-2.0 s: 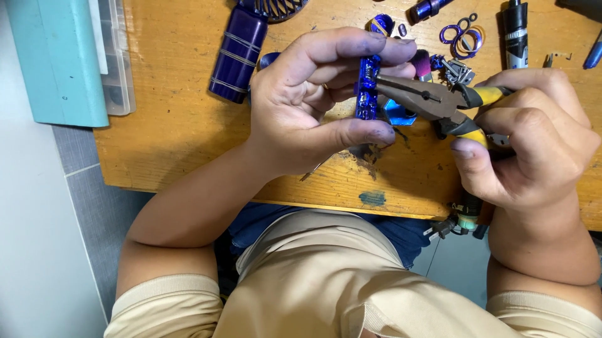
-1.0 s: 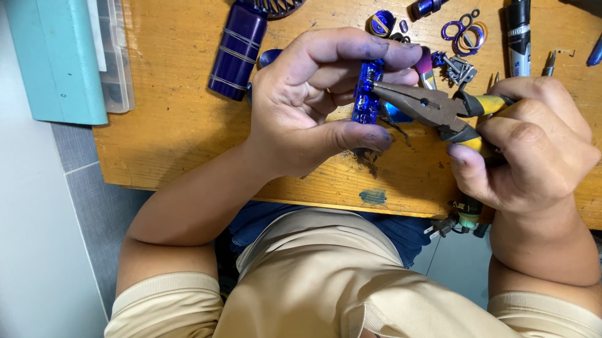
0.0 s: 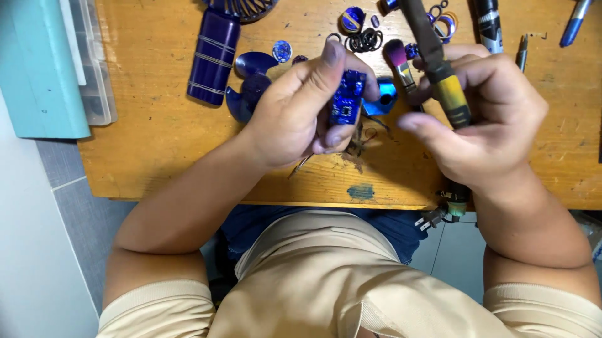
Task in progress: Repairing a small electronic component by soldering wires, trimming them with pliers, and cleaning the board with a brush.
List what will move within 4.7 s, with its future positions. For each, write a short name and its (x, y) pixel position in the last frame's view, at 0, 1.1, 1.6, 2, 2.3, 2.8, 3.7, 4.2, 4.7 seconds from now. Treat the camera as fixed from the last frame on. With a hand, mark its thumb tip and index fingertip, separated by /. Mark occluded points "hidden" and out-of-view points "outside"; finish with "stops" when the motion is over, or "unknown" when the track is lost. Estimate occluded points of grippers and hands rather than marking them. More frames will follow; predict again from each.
small blue circuit board: (348, 98) (397, 105) (384, 104) (350, 100) (341, 87) (335, 80) (335, 78) (345, 94) (346, 99)
yellow-handled needle-nose pliers: (436, 64) (427, 69) (432, 72) (434, 101) (445, 99) (436, 102) (437, 107) (457, 122) (456, 125)
left hand: (332, 47)/(374, 100) (379, 132)/(393, 68) (371, 132)/(383, 73) (344, 134)/(342, 74) (332, 122)/(335, 59) (325, 116)/(328, 47) (323, 115)/(331, 45) (334, 132)/(352, 52) (338, 136)/(353, 52)
right hand: (408, 122)/(454, 91) (396, 144)/(454, 105) (427, 146)/(460, 104) (448, 137)/(470, 114) (463, 130)/(481, 109) (453, 132)/(477, 109) (444, 142)/(483, 123) (452, 149)/(499, 138) (451, 152)/(501, 141)

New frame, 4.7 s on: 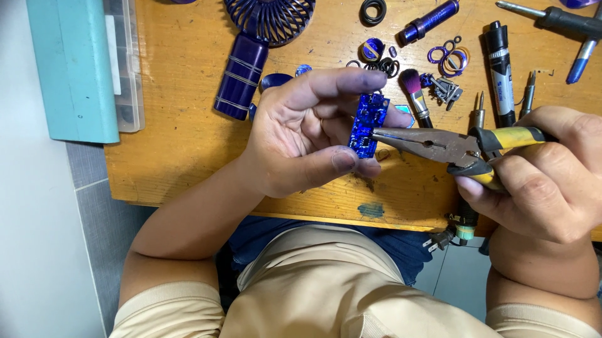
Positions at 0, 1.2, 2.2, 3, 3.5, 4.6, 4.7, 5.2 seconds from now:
small blue circuit board: (368, 125) (366, 123) (364, 96) (363, 103) stops
yellow-handled needle-nose pliers: (467, 152) (465, 151) (462, 120) (458, 128) stops
left hand: (360, 158)/(376, 83) (355, 151)/(377, 82) (357, 129)/(368, 56) (353, 135)/(369, 63) (354, 139)/(371, 66) (352, 131)/(370, 65) stops
right hand: (462, 178)/(510, 170) (460, 177)/(498, 161) (468, 158)/(497, 134) (462, 163)/(492, 139) (465, 165)/(492, 140) (464, 166)/(497, 145) stops

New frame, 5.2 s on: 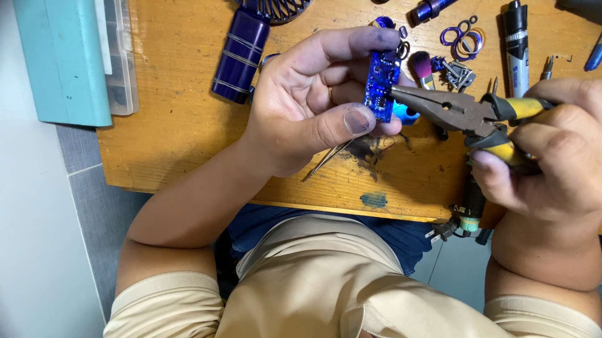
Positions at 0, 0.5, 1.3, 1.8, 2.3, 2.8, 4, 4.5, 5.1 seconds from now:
yellow-handled needle-nose pliers: (477, 117) (481, 105) (476, 107) (475, 110) (473, 111) (474, 113) (476, 105) (474, 110) (485, 105)
left hand: (366, 118)/(387, 41) (370, 111)/(379, 39) (372, 111)/(380, 39) (373, 114)/(384, 38) (370, 108)/(382, 36) (368, 109)/(383, 36) (373, 111)/(387, 31) (371, 108)/(386, 30) (379, 113)/(390, 38)
right hand: (483, 156)/(516, 132) (494, 144)/(520, 127) (486, 146)/(515, 127) (485, 149)/(510, 127) (481, 151)/(516, 137) (481, 152)/(517, 137) (488, 146)/(510, 124) (482, 150)/(519, 131) (496, 152)/(520, 123)

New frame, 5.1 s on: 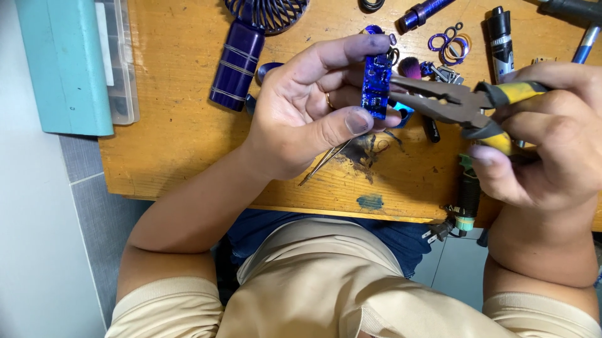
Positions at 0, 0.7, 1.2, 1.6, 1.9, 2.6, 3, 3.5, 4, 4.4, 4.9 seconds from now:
small blue circuit board: (376, 85) (377, 74) (371, 79) (371, 76) (373, 79) (325, 17) hidden hidden hidden (356, 77) (395, 121)
yellow-handled needle-nose pliers: (470, 107) (488, 95) (498, 84) (483, 86) (477, 86) (502, 52) (494, 30) (499, 37) (497, 33) (515, 42) outside
left hand: (368, 117)/(377, 46) (370, 105)/(376, 36) (365, 104)/(374, 48) (372, 98)/(382, 44) (375, 98)/(380, 50) (329, 31)/outside outside outside outside (357, 116)/(363, 33) (393, 136)/(403, 93)
right hand: (482, 151)/(504, 123) (495, 141)/(524, 121) (504, 129)/(531, 118) (490, 127)/(519, 117) (486, 129)/(515, 117) (506, 89)/(535, 92) (502, 71)/(534, 70) (506, 72)/(522, 78) (505, 68)/(526, 74) (522, 83)/(542, 81) outside

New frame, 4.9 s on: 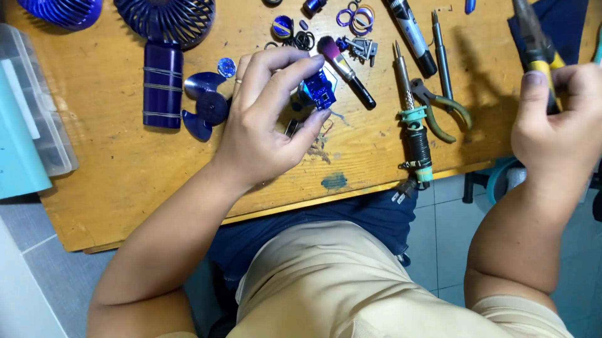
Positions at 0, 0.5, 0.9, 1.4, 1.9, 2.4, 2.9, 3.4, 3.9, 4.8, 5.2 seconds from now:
small blue circuit board: (319, 89) (323, 90) (321, 83) (307, 87) (320, 142) (319, 120) (301, 70) (308, 74) (314, 85) stops
yellow-handled needle-nose pliers: (539, 52) (505, 72) (494, 54) stops
makeup brush with pink bristles and black handle: (347, 73) (347, 73) (347, 73) (347, 73) (347, 73) (415, 48) (404, 56) (388, 79) (409, 46) (384, 65) (389, 67)
left hand: (324, 105)/(315, 60) (326, 108)/(325, 60) (324, 107)/(324, 58) (318, 110)/(302, 65) (319, 155)/(328, 124) (319, 143)/(325, 95) (311, 98)/(292, 32) (309, 100)/(294, 50) (318, 110)/(301, 59) (319, 109)/(304, 63) (318, 107)/(305, 65)
right hand: (537, 73)/(549, 91) (493, 86)/(512, 96) (457, 93)/(464, 72) unknown

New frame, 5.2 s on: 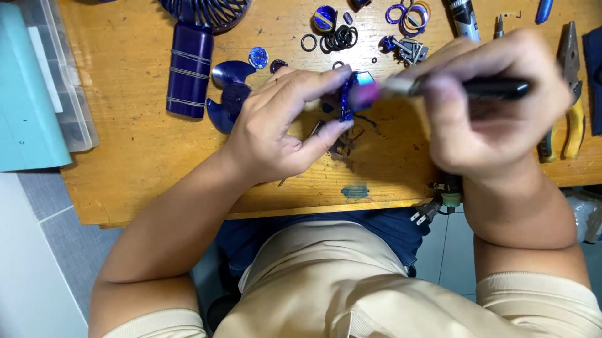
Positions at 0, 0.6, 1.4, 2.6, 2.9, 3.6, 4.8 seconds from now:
makeup brush with pink bristles and black handle: (435, 89) (427, 107) (455, 71) (423, 97) (424, 111) (393, 121) (447, 129)
left hand: (346, 119)/(339, 74) (348, 121)/(336, 74) (351, 129)/(331, 78) (349, 122)/(341, 73) (350, 113)/(339, 65) (352, 112)/(332, 76) (366, 128)/(330, 82)
right hand: (437, 78)/(451, 74) (441, 98)/(448, 91) (454, 63)/(473, 61) (438, 92)/(447, 81) (432, 106)/(444, 92) (392, 130)/(406, 112) (436, 114)/(442, 116)

